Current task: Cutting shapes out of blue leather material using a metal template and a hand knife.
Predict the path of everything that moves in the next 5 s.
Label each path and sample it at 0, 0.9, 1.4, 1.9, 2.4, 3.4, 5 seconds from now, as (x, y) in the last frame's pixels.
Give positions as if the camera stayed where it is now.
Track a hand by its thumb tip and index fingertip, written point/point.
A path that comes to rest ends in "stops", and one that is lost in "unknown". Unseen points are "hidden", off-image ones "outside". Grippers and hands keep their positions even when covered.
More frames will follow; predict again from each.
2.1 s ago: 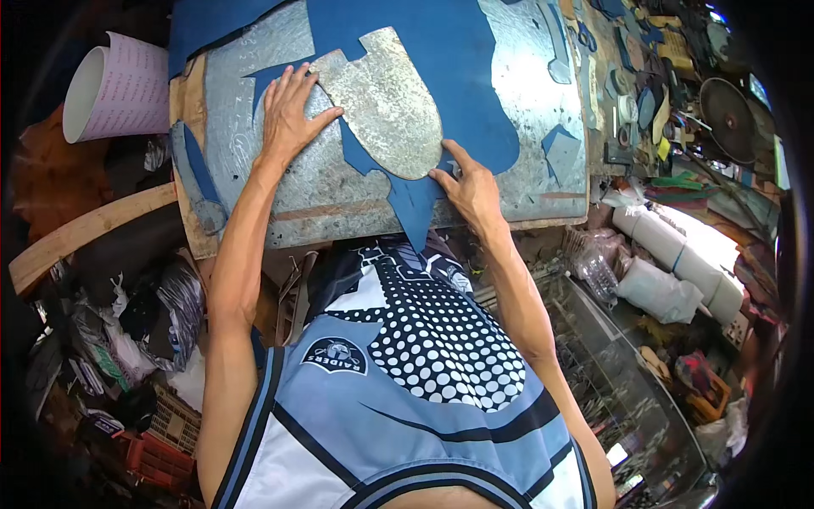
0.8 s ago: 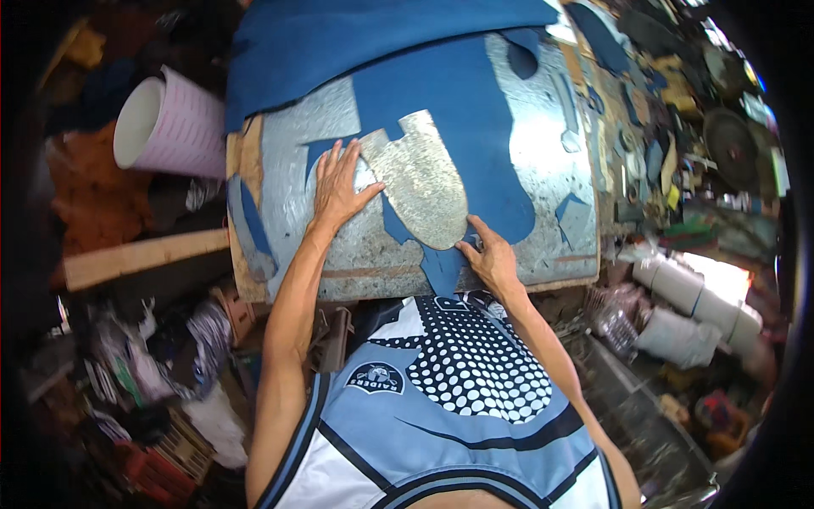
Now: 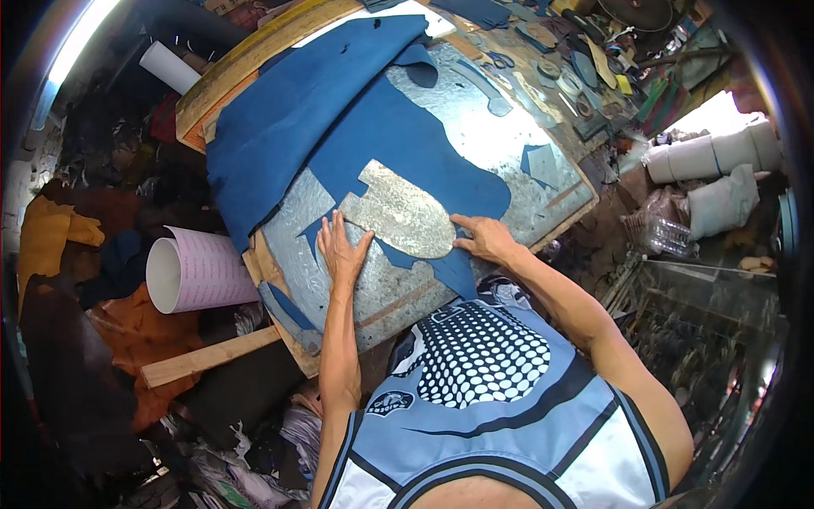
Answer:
wide notched U-shaped metal template: (402, 214) (402, 214) (402, 214) (393, 221) (327, 191) (412, 200) (384, 204)
metal hand knife: hidden hidden hidden hidden (507, 242) (481, 209) hidden
left hand: (373, 235)/(339, 213) (367, 238)/(338, 216) (368, 244)/(340, 224) (346, 222)/(321, 215) (311, 250)/(315, 246) (432, 295)/(420, 283) (403, 273)/(391, 259)
right hand: (457, 243)/(454, 217) (456, 249)/(452, 222) (454, 255)/(450, 229) (456, 256)/(450, 229) (470, 213)/(464, 212) (469, 216)/(460, 200) (446, 212)/(437, 198)

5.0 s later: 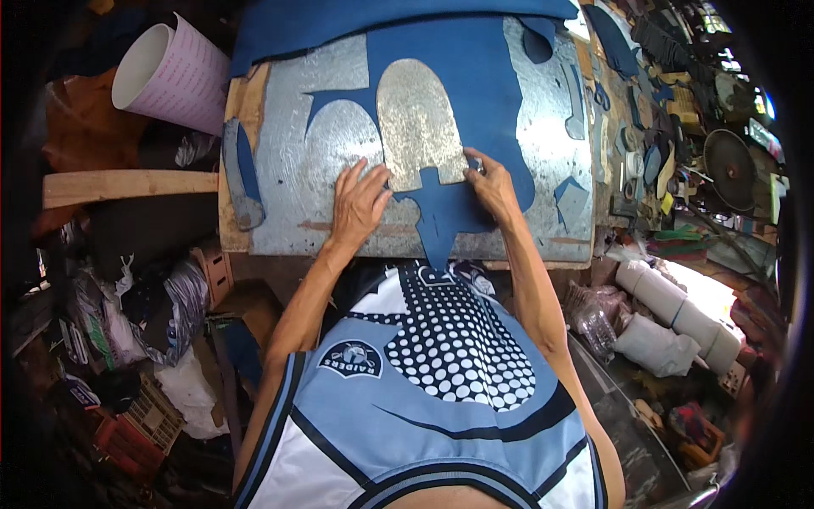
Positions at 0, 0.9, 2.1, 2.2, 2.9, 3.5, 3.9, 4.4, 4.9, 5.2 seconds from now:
wide notched U-shaped metal template: (418, 123) (417, 126) (417, 130) (416, 129) (565, 165) (568, 198) stops
metal hand knife: hidden hidden hidden (473, 175) (602, 234) (596, 257) (604, 250) stops
left hand: (389, 199)/(387, 178) (389, 194)/(388, 176) (389, 200)/(388, 181) (389, 199)/(388, 181) (416, 127)/(397, 91) (464, 139)/(461, 105) (515, 241)/(517, 195) (492, 217)/(487, 175) (430, 113)/(415, 77) (496, 270)/(505, 234)
right hand: (469, 173)/(467, 154) (470, 172)/(467, 153) (462, 183)/(470, 160) (462, 178)/(471, 157) (617, 191)/(617, 181) (617, 220)/(617, 213) (622, 217)/(621, 210) (626, 215)/(624, 208) (622, 220)/(619, 212) (622, 220)/(620, 212)

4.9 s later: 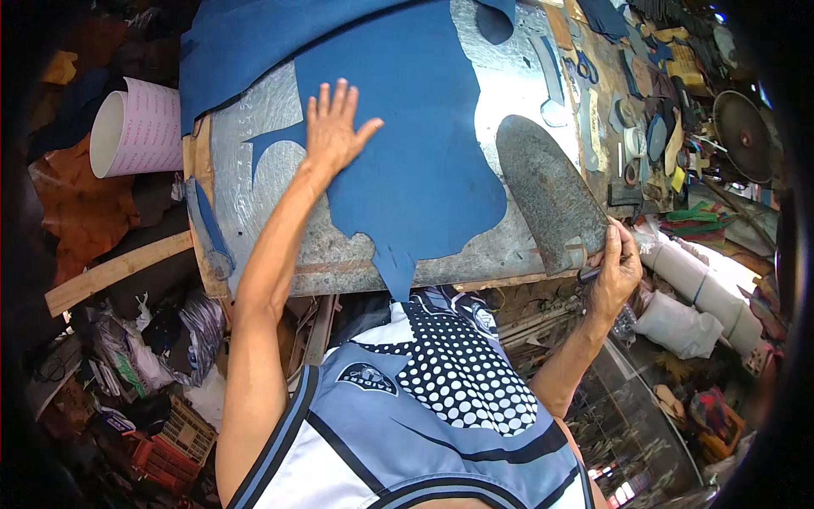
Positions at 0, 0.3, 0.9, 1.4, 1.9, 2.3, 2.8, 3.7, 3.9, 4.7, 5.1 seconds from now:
wide notched U-shaped metal template: (552, 192) (549, 193) (510, 305) (456, 225) (564, 232) (567, 229) (540, 219) (529, 210) (510, 212) (546, 212) (520, 193)
metal hand knife: (590, 272) (591, 272) (595, 330) (575, 319) (562, 312) (564, 309) (551, 297) (548, 283) (538, 287) (495, 301) (480, 277)
left hand: (381, 126)/(359, 90) (472, 288)/(481, 247) (449, 311)/(458, 293) (400, 237)/(409, 224) (450, 206)/(444, 153) (344, 122)/(316, 88) (365, 161)/(323, 113) (393, 236)/(346, 176) (414, 244)/(374, 189) (402, 226)/(379, 190) (344, 200)/(330, 171)
right hand: (612, 227)/(610, 216) (612, 229)/(610, 217) (569, 307)/(579, 286) (494, 266)/(504, 239) (576, 285)/(583, 261) (579, 281)/(589, 259) (560, 272)/(567, 244) (552, 256)/(557, 233) (540, 242)/(540, 223) (541, 239)/(515, 218) (542, 239)/(542, 212)

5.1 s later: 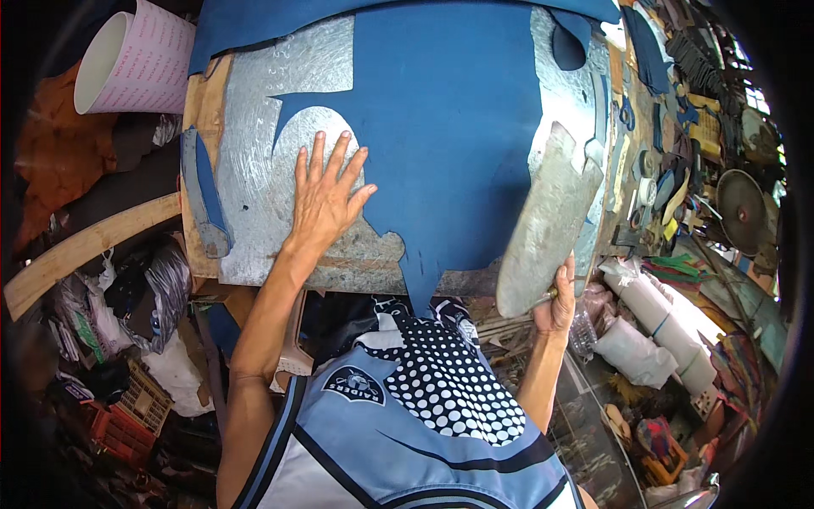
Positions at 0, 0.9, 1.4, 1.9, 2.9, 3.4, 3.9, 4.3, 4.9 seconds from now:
wide notched U-shaped metal template: (549, 219) (412, 147) (478, 157) (478, 162) (526, 182) (523, 182) (521, 183) (518, 183) (556, 207)
metal hand knife: (500, 294) (474, 229) (514, 240) (511, 245) (501, 264) (499, 266) (499, 267) (498, 267) (547, 277)
left hand: (372, 187)/(362, 151) (396, 239)/(377, 194) (395, 203)/(369, 151) (383, 185)/(356, 137) (372, 158)/(373, 142) (371, 158)/(372, 143) (376, 159)/(372, 134) (370, 150)/(367, 140) (365, 164)/(364, 140)
right hand: (562, 269)/(563, 241) (457, 172)/(461, 156) (514, 188)/(518, 173) (515, 194)/(518, 178) (528, 219)/(525, 194) (530, 225)/(524, 198) (528, 224)/(524, 197) (527, 222)/(523, 194) (559, 250)/(561, 228)

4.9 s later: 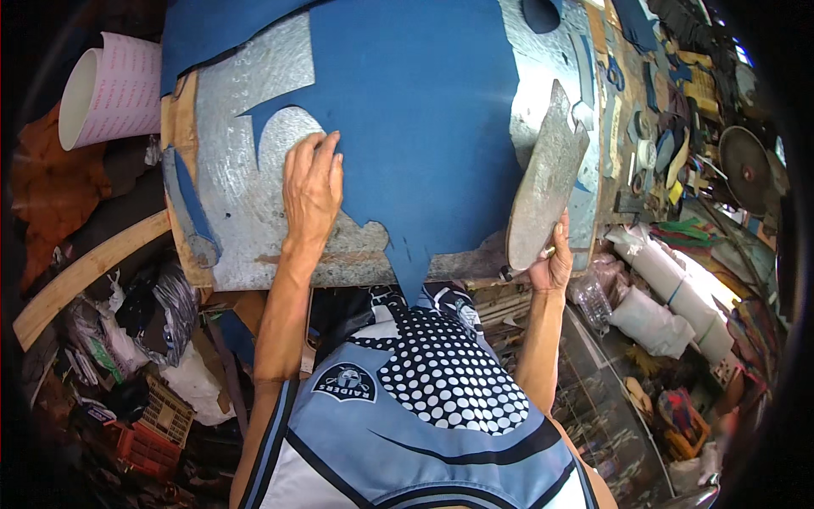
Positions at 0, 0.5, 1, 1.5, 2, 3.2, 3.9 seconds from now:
wide notched U-shaped metal template: (548, 178) (558, 204) (520, 201) (513, 202) (511, 197) (518, 186) (518, 186)
blue leather hide: (413, 92) (413, 92) (413, 92) (413, 92) (413, 92) (416, 80) (421, 75)
metal hand knife: (546, 253) (554, 273) (526, 281) (523, 278) (524, 275) (433, 147) (440, 147)
left hand: (338, 158)/(334, 134) (412, 219)/(405, 182) unknown
right hand: (556, 224)/(557, 200) (565, 248)/(569, 228) (544, 244)/(545, 222) (538, 241)/(539, 220) (538, 235)/(538, 215) (392, 151)/(413, 110) (403, 146)/(419, 108)

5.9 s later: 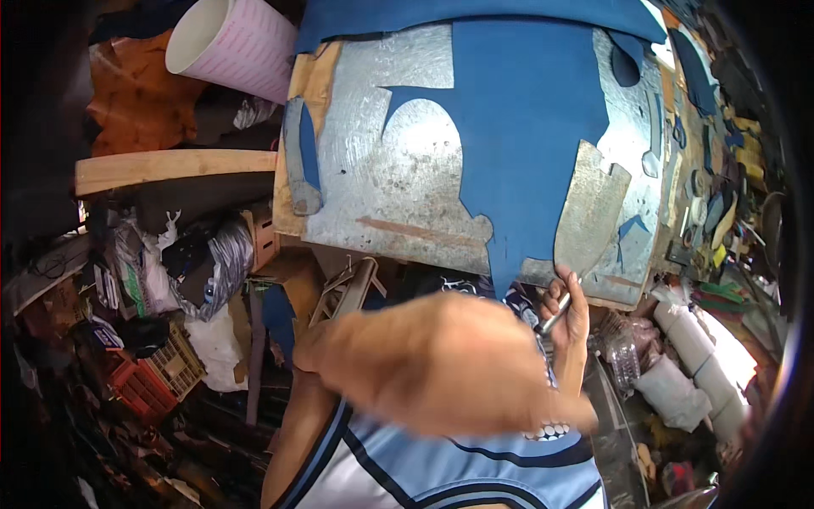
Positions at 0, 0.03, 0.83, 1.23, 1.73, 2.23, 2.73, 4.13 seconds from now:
metal hand knife: (556, 313) (556, 313) (588, 252) (583, 251) hidden hidden hidden (521, 212)
narrow curved dark metal template: (295, 159) (295, 159) (295, 159) (287, 151) (275, 155) (281, 163) stops
narrow curved shiny metal template: (655, 134) (655, 134) (655, 134) (655, 134) (655, 134) (655, 134) (649, 126) (476, 150)
left hand: (521, 411)/(576, 401) (510, 428)/(565, 423) (319, 201)/(285, 191) (304, 191)/(284, 179) (287, 201)/(262, 184) (466, 224)/(452, 189) (477, 254)/(467, 219) (462, 148)/(453, 74)
right hand: (575, 275)/(559, 268) (572, 274)/(556, 268) (581, 224)/(577, 219) (570, 229)/(567, 222) (635, 173)/(645, 176) (629, 154)/(648, 160) (638, 150)/(653, 160) (506, 201)/(502, 197)

